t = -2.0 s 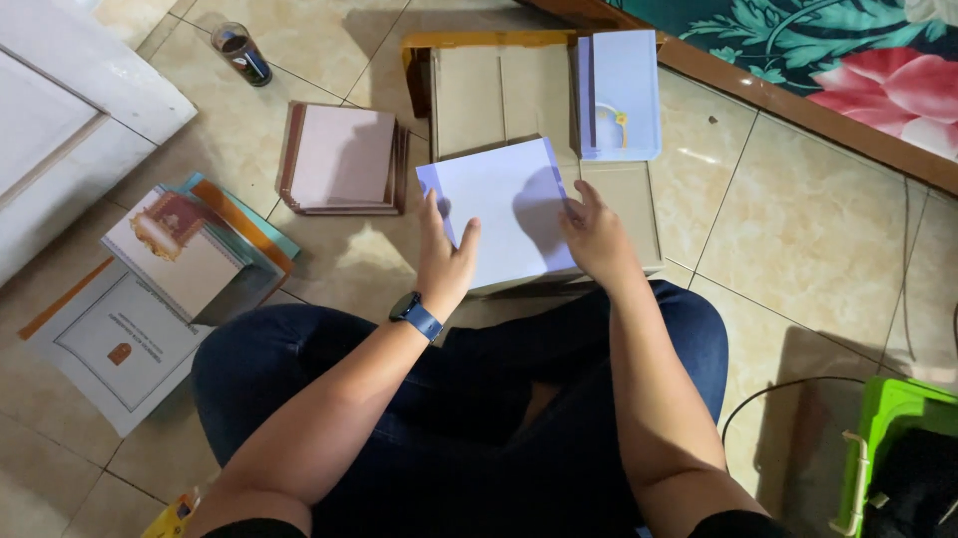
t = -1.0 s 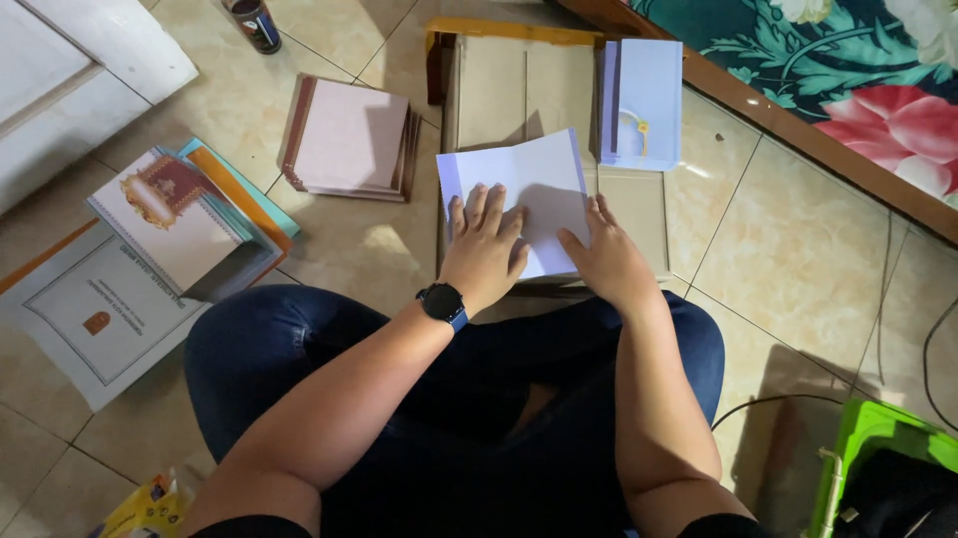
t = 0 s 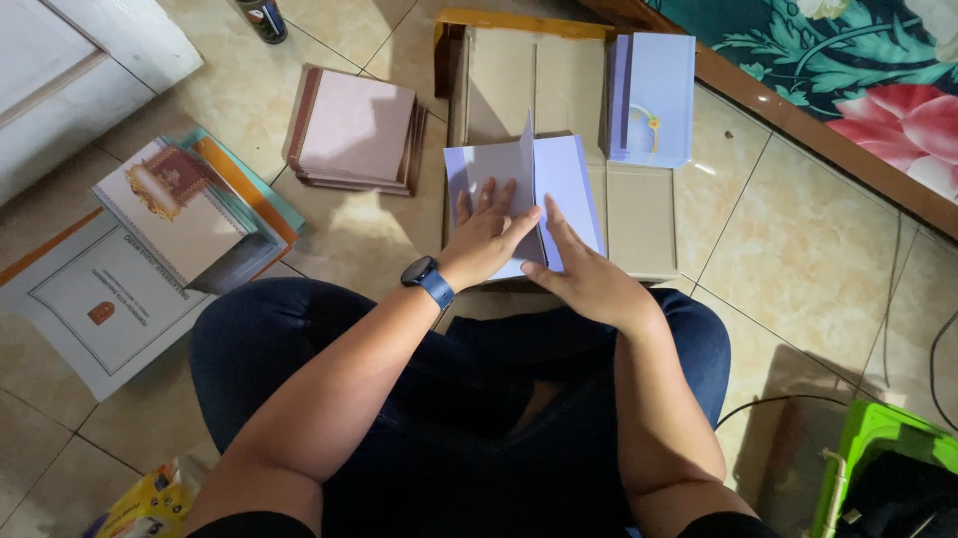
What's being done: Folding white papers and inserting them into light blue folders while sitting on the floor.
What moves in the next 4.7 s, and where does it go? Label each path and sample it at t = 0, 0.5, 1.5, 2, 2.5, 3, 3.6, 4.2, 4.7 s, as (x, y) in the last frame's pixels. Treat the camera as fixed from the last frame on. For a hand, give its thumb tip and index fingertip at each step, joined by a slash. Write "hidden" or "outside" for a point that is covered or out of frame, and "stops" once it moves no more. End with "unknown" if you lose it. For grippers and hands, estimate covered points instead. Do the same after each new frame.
lavender folding card with ring print: (512, 203) (504, 205) (481, 206) (474, 202) (466, 208) (480, 188) (594, 122) (694, 69) (684, 69)
left hand: (533, 215)/(536, 216) (515, 221)/(522, 218) (506, 207)/(503, 168) (495, 204)/(489, 163) (490, 199)/(480, 158) (479, 184)/(458, 171) (553, 158)/(530, 115) (655, 147)/(642, 101) (656, 148)/(635, 99)
right hand: (529, 267)/(553, 196) (555, 233)/(559, 191) (536, 245)/(516, 202) (504, 169)/(492, 126) (527, 274)/(515, 236) (508, 239)/(520, 212) (612, 190)/(623, 152) (696, 134)/(712, 95) (686, 154)/(705, 93)

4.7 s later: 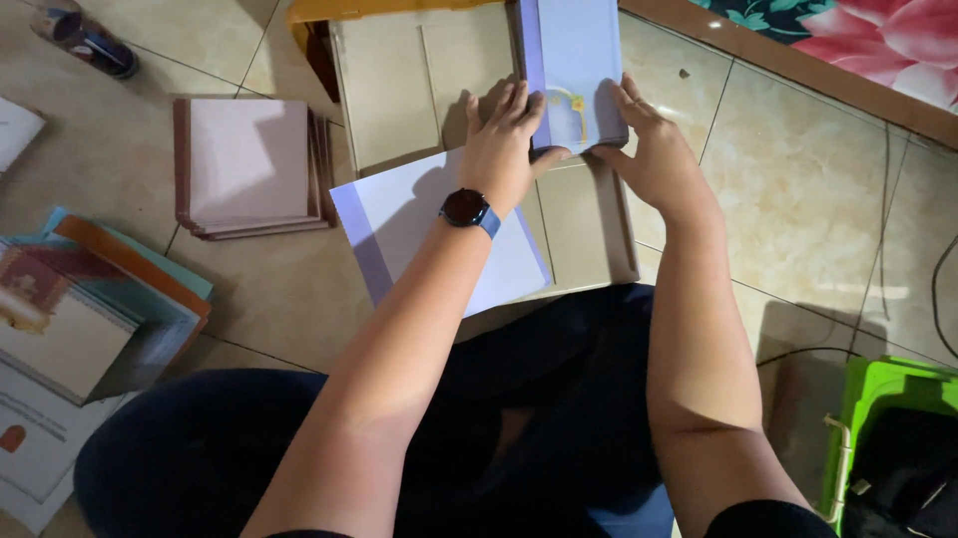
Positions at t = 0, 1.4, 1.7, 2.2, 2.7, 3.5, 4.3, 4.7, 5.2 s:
lavender folding card with ring print: (573, 72) (550, 83) stops
lavender folding card with ring print: (434, 236) (432, 234) (429, 231) (406, 243) (406, 245) (387, 251) (406, 240) (389, 245) (412, 231)
left hand: (570, 152)/(538, 98) (448, 269)/(428, 220) (447, 270)/(430, 222) (441, 247)/(434, 250) (433, 247)/(435, 249) (385, 227)/(369, 172) (407, 236)/(391, 192) (401, 233)/(380, 190) (376, 231)/(353, 227)
right hand: (602, 159)/(610, 87) (487, 269)/(514, 215) (483, 279)/(503, 222) (448, 320)/(429, 257) (442, 322)/(438, 258) (443, 306)/(422, 268) (426, 236)/(402, 190) (463, 330)/(426, 285) (446, 267)/(455, 239)

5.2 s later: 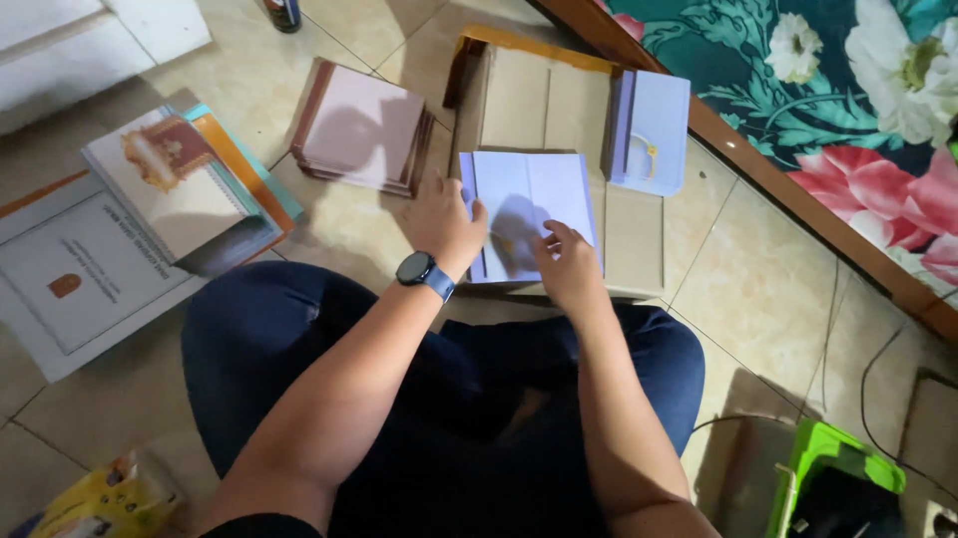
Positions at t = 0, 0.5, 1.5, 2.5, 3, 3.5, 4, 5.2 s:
lavender folding card with ring print: (504, 215) (528, 197) (659, 130) (650, 129) stops
lavender folding card with ring print: (564, 197) (564, 197) (564, 197) (564, 197) (564, 197) (530, 211) (536, 212) (516, 202)
left hand: (479, 205)/(461, 198) (515, 210)/(502, 192) (647, 184)/(633, 149) (636, 187)/(633, 153) (544, 222)/(540, 187) (544, 235)/(533, 190) (544, 238)/(532, 195) (501, 193)/(490, 141)
right hand: (536, 244)/(544, 227) (531, 254)/(554, 220) (692, 170)/(698, 149) (667, 181)/(682, 149) (643, 193)/(648, 169) (568, 240)/(586, 214) (580, 248)/(598, 222) (541, 250)/(537, 218)

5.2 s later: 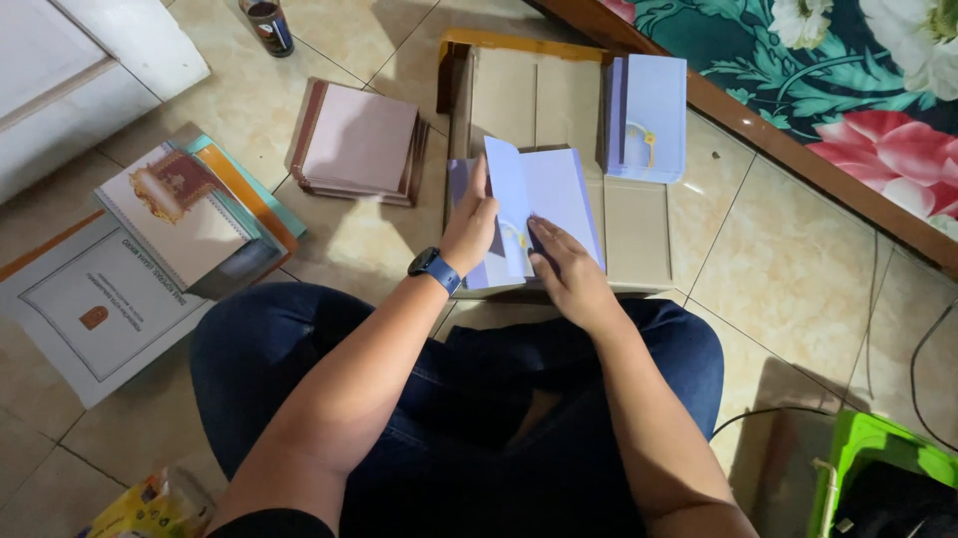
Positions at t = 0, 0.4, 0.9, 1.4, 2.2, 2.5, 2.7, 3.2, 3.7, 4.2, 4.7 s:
lavender folding card with ring print: (501, 212) (484, 217) (495, 218) (491, 217) (492, 216) (495, 209) (484, 217) (495, 211) (574, 156) (680, 108) (674, 103)
left hand: (493, 200)/(480, 148) (491, 204)/(480, 163) (479, 204)/(463, 160) (476, 202)/(459, 160) (474, 200)/(439, 177) (484, 208)/(466, 167) (490, 220)/(474, 168) (485, 217)/(457, 183) (544, 160)/(529, 141) (628, 181)/(639, 131) (635, 178)/(630, 133)
right hand: (535, 257)/(530, 224) (518, 255)/(513, 216) (492, 183)/(498, 140) (505, 208)/(508, 164) (517, 245)/(528, 211) (498, 264)/(499, 224) (501, 269)/(500, 228) (501, 271)/(499, 233) (599, 220)/(607, 175) (687, 157)/(700, 121) (665, 164)/(686, 128)

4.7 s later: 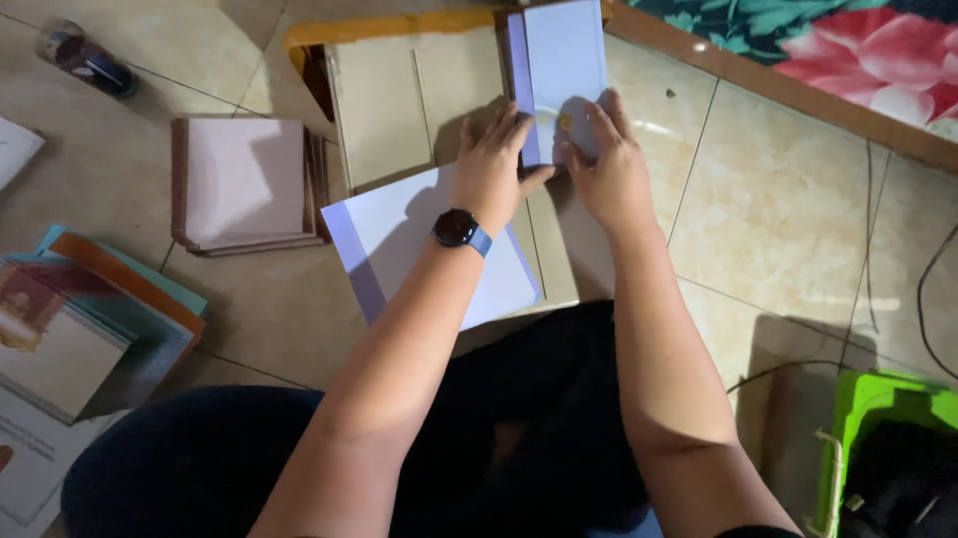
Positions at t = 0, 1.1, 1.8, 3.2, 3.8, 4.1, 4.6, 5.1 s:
lavender folding card with ring print: (427, 250) (427, 250) (421, 255) (411, 265) (403, 267) (406, 259) (374, 279) (386, 270)
left hand: (547, 171)/(529, 121) (483, 194)/(476, 138) (449, 291)/(427, 234) (436, 271)/(427, 250) (432, 255)/(441, 253) (405, 255)/(425, 233) (388, 255)/(373, 199) (397, 257)/(385, 212)
right hand: (573, 155)/(588, 107) (570, 149)/(585, 110) (483, 248)/(509, 221) (478, 265)/(466, 243) (447, 286)/(451, 253) (508, 246)/(505, 213) (423, 300)/(396, 263) (408, 234)/(379, 192)

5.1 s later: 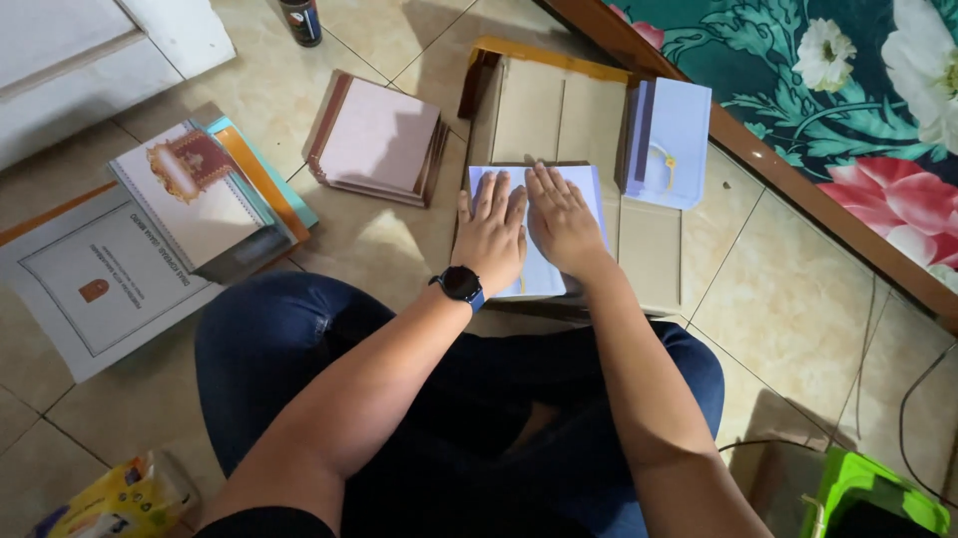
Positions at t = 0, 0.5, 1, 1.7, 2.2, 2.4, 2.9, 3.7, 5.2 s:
lavender folding card with ring print: (513, 232) (503, 227) (507, 226) (504, 227) (507, 226) (519, 218) (576, 186) (699, 135) (683, 136)
left hand: (520, 227)/(521, 188) (505, 215)/(496, 172) (504, 213)/(495, 173) (493, 214)/(469, 186) (493, 227)/(463, 194) (503, 221)/(491, 188) (548, 194)/(538, 171) (667, 197)/(658, 146) (659, 195)/(648, 154)
right hand: (535, 210)/(529, 169) (535, 253)/(535, 209) (521, 187)/(533, 146) (532, 268)/(530, 222) (542, 249)/(532, 224) (547, 249)/(540, 227) (597, 255)/(603, 213) (705, 188)/(724, 155) (689, 124)/(708, 91)

